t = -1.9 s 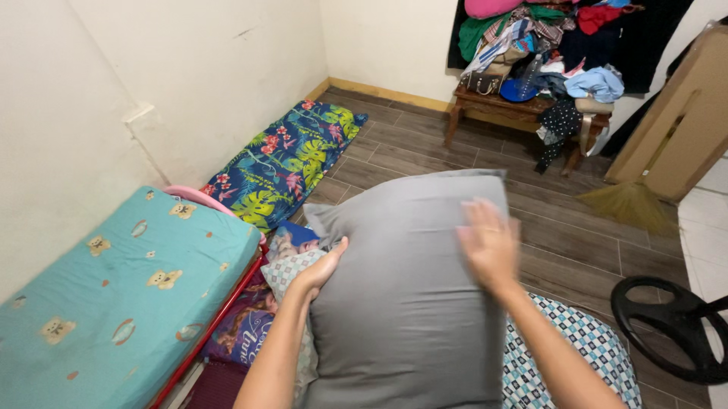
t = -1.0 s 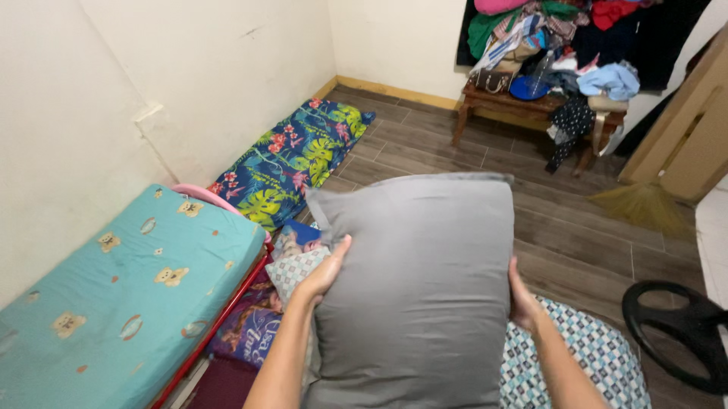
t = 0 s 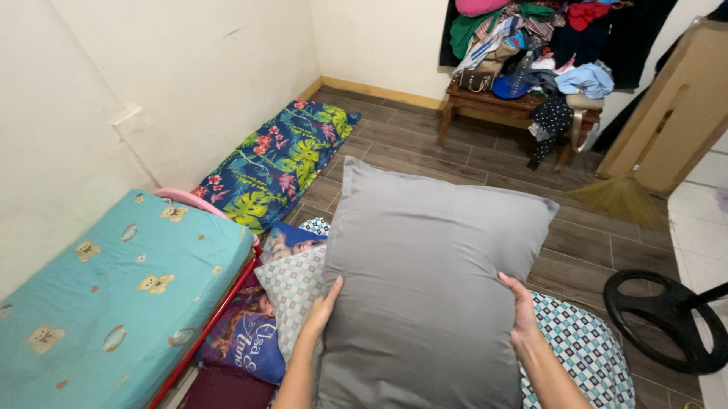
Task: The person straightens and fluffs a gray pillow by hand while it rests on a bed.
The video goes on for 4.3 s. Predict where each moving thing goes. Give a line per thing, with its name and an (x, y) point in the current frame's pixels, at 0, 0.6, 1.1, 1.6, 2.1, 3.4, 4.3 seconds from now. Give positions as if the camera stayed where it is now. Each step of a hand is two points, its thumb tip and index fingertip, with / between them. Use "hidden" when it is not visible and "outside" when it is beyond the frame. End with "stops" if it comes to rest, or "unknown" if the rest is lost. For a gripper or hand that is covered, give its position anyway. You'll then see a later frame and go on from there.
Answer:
gray pillow: (423, 291) (426, 266) (402, 275) (389, 272) (430, 277) (389, 278) (410, 296)
left hand: (339, 280)/(335, 289) (376, 240)/(383, 265) (343, 246)/(363, 250) (404, 271)/(374, 239) (349, 278)/(328, 278) (344, 237)/(353, 267) (328, 221)/(309, 235)
right hand: (500, 275)/(480, 282) (392, 251)/(395, 222) (487, 266)/(470, 270) (443, 254)/(431, 255) (493, 256)/(476, 258) (384, 244)/(384, 218) (494, 250)/(476, 254)

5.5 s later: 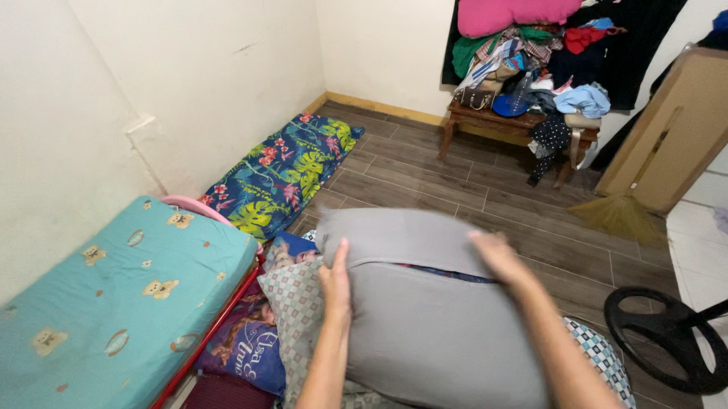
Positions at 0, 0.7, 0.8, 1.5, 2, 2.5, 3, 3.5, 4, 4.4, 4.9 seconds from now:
gray pillow: (427, 304) (381, 297) (385, 298) (412, 270) (448, 304) (467, 328) (463, 318) (450, 313) (444, 304) (417, 322) (418, 318)
left hand: (345, 242)/(348, 254) (348, 228)/(341, 244) (354, 223)/(349, 239) (355, 194)/(338, 211) (437, 265)/(426, 262) (436, 246)/(431, 257) (458, 306)/(444, 276) (418, 342)/(418, 294) (409, 307)/(423, 283) (383, 304)/(393, 283) (395, 298)/(403, 279)
right hand: (473, 235)/(481, 237) (425, 272)/(420, 264) (380, 274)/(397, 241) (491, 293)/(492, 303) (485, 268)/(481, 262) (537, 299)/(529, 291) (514, 281)/(513, 266) (522, 281)/(516, 276) (515, 261)/(530, 238) (490, 279)/(490, 273) (422, 270)/(425, 253)

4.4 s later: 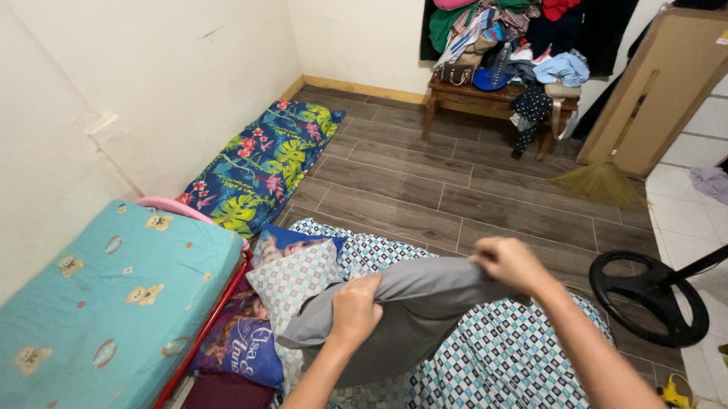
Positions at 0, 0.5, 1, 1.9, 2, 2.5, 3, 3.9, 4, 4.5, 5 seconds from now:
gray pillow: (407, 312) (408, 309) (386, 301) (330, 290) (333, 289) (326, 294) (341, 289) (331, 286) (328, 284) (331, 281) (318, 266)
left hand: (371, 298)/(381, 275) (383, 291)/(390, 271) (364, 281)/(368, 263) (327, 294)/(317, 249) (301, 301)/(283, 266) (316, 302)/(313, 265) (307, 302)/(307, 273) (319, 295)/(309, 266) (318, 295)/(305, 264) (291, 281)/(283, 243) (299, 231)/(301, 231)
right hand: (477, 262)/(477, 256) (409, 261)/(410, 242) (467, 285)/(481, 214) (374, 276)/(363, 251) (388, 275)/(378, 248) (339, 283)/(343, 256) (428, 261)/(438, 261) (333, 308)/(321, 254) (326, 296)/(313, 257) (352, 252)/(348, 233) (279, 213)/(281, 181)

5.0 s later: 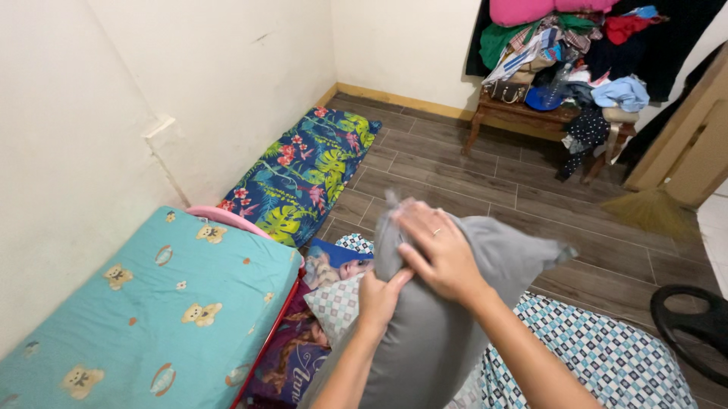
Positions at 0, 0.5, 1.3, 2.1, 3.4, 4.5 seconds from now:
gray pillow: (430, 307) (417, 299) (423, 283) (434, 275) (409, 286) (382, 335)
left hand: (410, 268)/(403, 264) (395, 263)/(392, 257) (437, 244)/(423, 206) (393, 230)/(389, 264) (464, 288)/(456, 249) (346, 255)/(353, 252)
right hand: (404, 251)/(404, 215) (485, 252)/(497, 226) (461, 248)/(448, 249) (470, 231)/(491, 221) (462, 250)/(454, 244) (382, 281)/(376, 251)

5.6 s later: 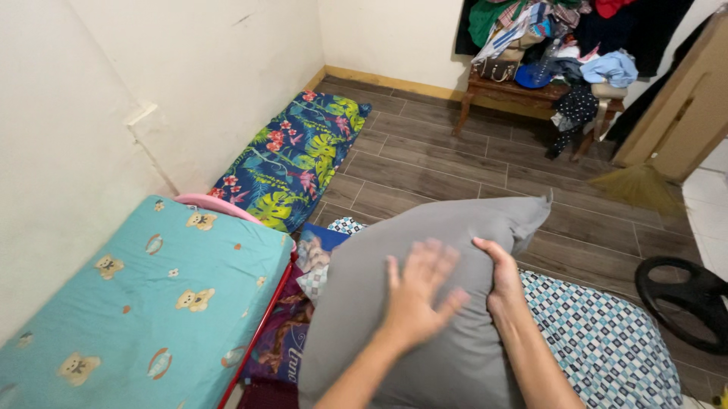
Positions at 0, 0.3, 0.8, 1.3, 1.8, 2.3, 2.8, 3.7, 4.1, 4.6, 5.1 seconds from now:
gray pillow: (415, 307) (428, 304) (427, 305) (383, 275) (379, 253) (422, 288) (436, 227) (404, 258) (419, 248) (399, 255) (426, 254)
left hand: (463, 299)/(451, 254) (353, 266)/(339, 260) (364, 226)/(355, 242) (310, 201)/(316, 208) (304, 197)/(307, 195) (356, 227)/(329, 199) (366, 217)/(375, 223) (357, 226)/(365, 229) (370, 227)/(377, 234) (350, 223)/(354, 227) (370, 226)/(365, 229)
right hand: (477, 242)/(469, 240) (503, 234)/(493, 234) (451, 242)/(455, 242) (460, 265)/(469, 284) (414, 244)/(425, 216) (433, 253)/(437, 233) (381, 254)/(381, 206) (452, 205)/(469, 185) (378, 251)/(381, 242) (515, 231)/(526, 223) (433, 194)/(444, 161)

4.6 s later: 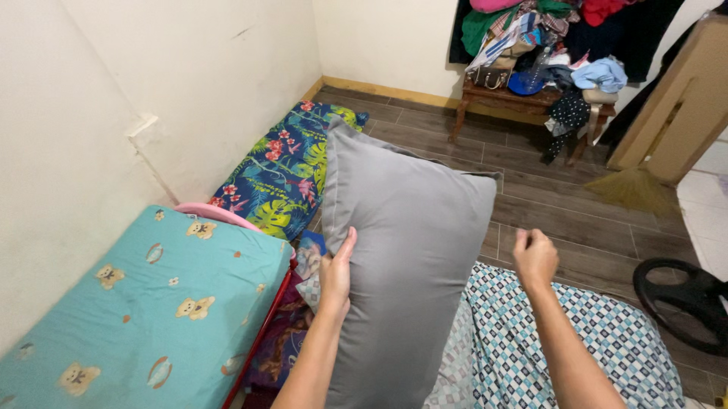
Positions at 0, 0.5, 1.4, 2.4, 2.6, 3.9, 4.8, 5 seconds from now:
gray pillow: (400, 261) (427, 260) (415, 243) (378, 278) (383, 280) (420, 274) (260, 321) (215, 344)
left hand: (352, 231)/(356, 234) (372, 233)/(367, 236) (423, 263)/(403, 224) (328, 232)/(343, 234) (306, 230)/(316, 230) (312, 292)/(304, 276) (42, 408)/outside outside
right hand: (515, 237)/(525, 229) (433, 201)/(443, 169) (456, 233)/(444, 233) (395, 280)/(395, 245) (452, 270)/(466, 276) (470, 193)/(465, 202) (296, 265)/(294, 235) (253, 265)/(240, 257)

